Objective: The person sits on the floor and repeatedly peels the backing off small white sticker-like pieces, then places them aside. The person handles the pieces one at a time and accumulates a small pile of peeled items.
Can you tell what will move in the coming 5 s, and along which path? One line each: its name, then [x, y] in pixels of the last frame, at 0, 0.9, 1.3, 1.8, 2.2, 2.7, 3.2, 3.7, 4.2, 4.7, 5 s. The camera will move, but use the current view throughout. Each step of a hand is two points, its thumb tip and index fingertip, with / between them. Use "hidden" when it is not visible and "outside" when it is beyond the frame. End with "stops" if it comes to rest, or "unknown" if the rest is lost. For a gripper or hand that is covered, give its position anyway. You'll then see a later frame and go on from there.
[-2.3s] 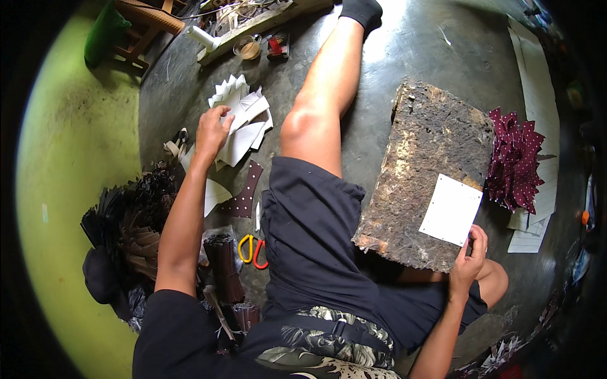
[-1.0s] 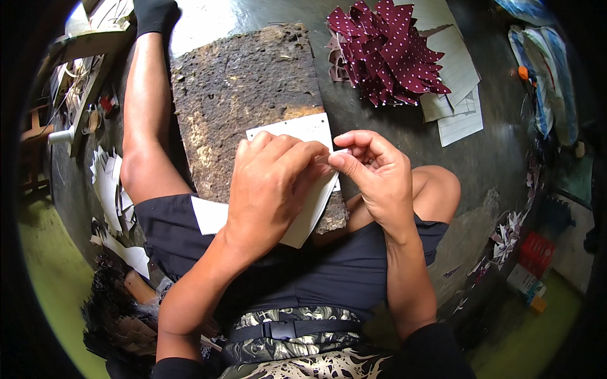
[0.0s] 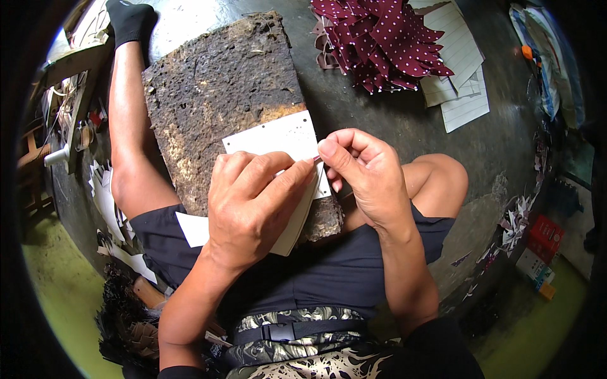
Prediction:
white-backed maroon polka-dot fabric piece: [294, 226] [300, 218] [301, 214] [304, 211] [309, 207] [316, 204] [322, 197] [329, 191] [332, 184] [335, 177] [338, 171]
left hand: [297, 185]/[307, 162] [304, 181]/[308, 161] [302, 181]/[306, 163] [304, 181]/[305, 163] [303, 183]/[305, 165] [303, 185]/[307, 168] [302, 184]/[307, 169] [306, 186]/[306, 173] [304, 190]/[306, 177] [300, 194]/[310, 173] [300, 193]/[310, 172]
right hand: [318, 140]/[315, 149] [318, 142]/[313, 149] [326, 135]/[315, 149] [321, 140]/[318, 151] [323, 139]/[320, 150] [322, 136]/[323, 147] [325, 130]/[329, 140] [320, 151]/[371, 106] [320, 142]/[359, 102] [315, 144]/[350, 96] [318, 139]/[347, 83]

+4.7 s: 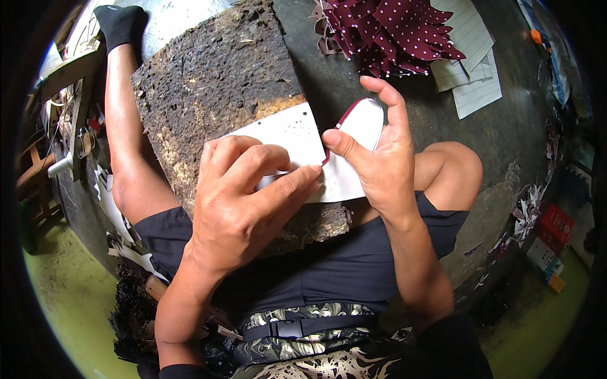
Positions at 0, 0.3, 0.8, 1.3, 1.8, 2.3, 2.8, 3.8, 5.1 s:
white-backed maroon polka-dot fabric piece: [341, 172] [345, 166] [356, 137] [353, 129] [353, 131] [357, 128] [359, 130] [277, 176] [280, 170]
left hand: [305, 192]/[314, 170] [305, 191]/[314, 168] [314, 183]/[316, 167] [310, 191]/[313, 171] [312, 188]/[313, 172] [312, 190]/[314, 173] [314, 188]/[311, 175] [235, 162]/[219, 130] [310, 176]/[316, 148]
right hand: [319, 137]/[355, 83] [323, 131]/[351, 69] [328, 157]/[392, 101] [328, 146]/[379, 90] [333, 137]/[373, 98] [337, 132]/[374, 101] [341, 132]/[378, 102] [333, 204]/[310, 124] [323, 130]/[320, 140]

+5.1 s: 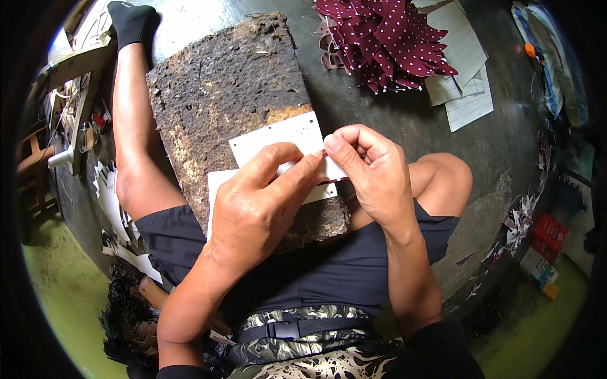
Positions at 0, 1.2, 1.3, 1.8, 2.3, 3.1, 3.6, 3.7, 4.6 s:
white-backed maroon polka-dot fabric piece: [285, 172] [320, 175] [320, 176] [311, 203] [323, 197] [331, 190] [342, 182] [343, 181] hidden
left hand: [312, 179]/[319, 153] [312, 182]/[315, 159] [313, 181]/[314, 159] [310, 181]/[313, 161] [307, 181]/[313, 159] [319, 176]/[313, 162] [325, 171]/[317, 157] [327, 169]/[322, 153] [146, 206]/[138, 192]
right hand: [325, 137]/[322, 148] [332, 130]/[325, 143] [332, 131]/[328, 142] [337, 129]/[337, 139] [342, 124]/[346, 133] [348, 124]/[352, 133] [403, 136]/[370, 135] [362, 159]/[355, 141] [388, 154]/[386, 129]

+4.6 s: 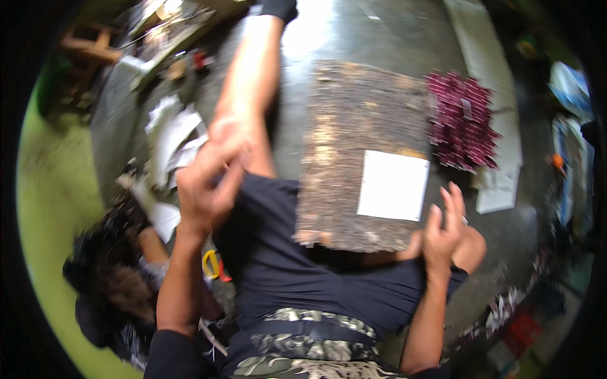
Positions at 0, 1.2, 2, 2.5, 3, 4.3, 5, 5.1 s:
white-backed maroon polka-dot fabric piece: hidden [311, 243] [328, 180] [327, 182] [325, 181] [390, 223] [411, 215] [406, 221]
left hand: [239, 160]/[240, 143] [342, 224]/[361, 179] [400, 207]/[412, 192] [396, 210]/[411, 191] [397, 208]/[407, 193] [391, 211]/[404, 200] [397, 211]/[408, 199] [397, 210]/[407, 198]
right hand: [436, 211]/[442, 192] [399, 230]/[416, 198] [419, 187]/[412, 187] [414, 185]/[406, 189] [416, 180]/[402, 191] [411, 171]/[403, 181] [446, 181]/[434, 173] [428, 192]/[441, 181]

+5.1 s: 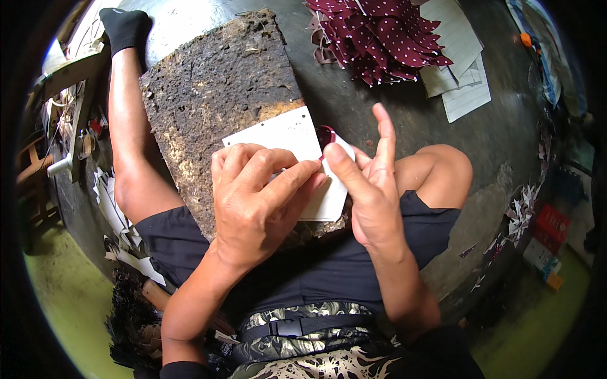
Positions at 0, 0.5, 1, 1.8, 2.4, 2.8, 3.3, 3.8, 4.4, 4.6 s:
white-backed maroon polka-dot fabric piece: [330, 189] [334, 184] [337, 180] [336, 175] [330, 183] [332, 180] [334, 177] [335, 177] [362, 159] [388, 171]
left hand: [311, 182]/[312, 165] [313, 183]/[313, 167] [307, 188]/[311, 168] [308, 185]/[311, 167] [311, 181]/[310, 165] [311, 180]/[309, 164] [313, 178]/[309, 166] [314, 176]/[309, 166] [340, 210]/[324, 178] [366, 231]/[359, 205]
right hand: [341, 142]/[374, 110] [325, 147]/[372, 102] [325, 143]/[360, 98] [329, 141]/[353, 116] [315, 156]/[324, 150] [325, 148]/[323, 153] [326, 149]/[327, 155] [325, 148]/[326, 153] [377, 137]/[377, 147] [425, 159]/[421, 161]

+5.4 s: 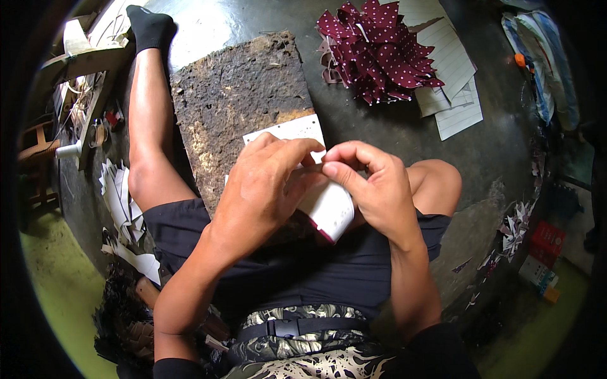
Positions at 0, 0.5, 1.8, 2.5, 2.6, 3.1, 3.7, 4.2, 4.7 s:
white-backed maroon polka-dot fabric piece: [327, 204] [331, 189] [331, 185] [333, 175] [333, 175] [335, 169] [334, 166] [336, 167] [398, 134]
left hand: [314, 179]/[319, 145] [312, 172]/[318, 152] [312, 177]/[315, 159] [311, 178]/[314, 162] [311, 178]/[313, 163] [314, 181]/[316, 165] [314, 184]/[318, 169] [310, 190]/[317, 171] [339, 187]/[343, 166]
right hand: [325, 167]/[324, 162] [330, 146]/[324, 146] [328, 137]/[328, 150] [330, 133]/[333, 144] [331, 133]/[334, 143] [334, 130]/[338, 140] [339, 125]/[345, 132] [343, 126]/[349, 133] [413, 120]/[415, 123]

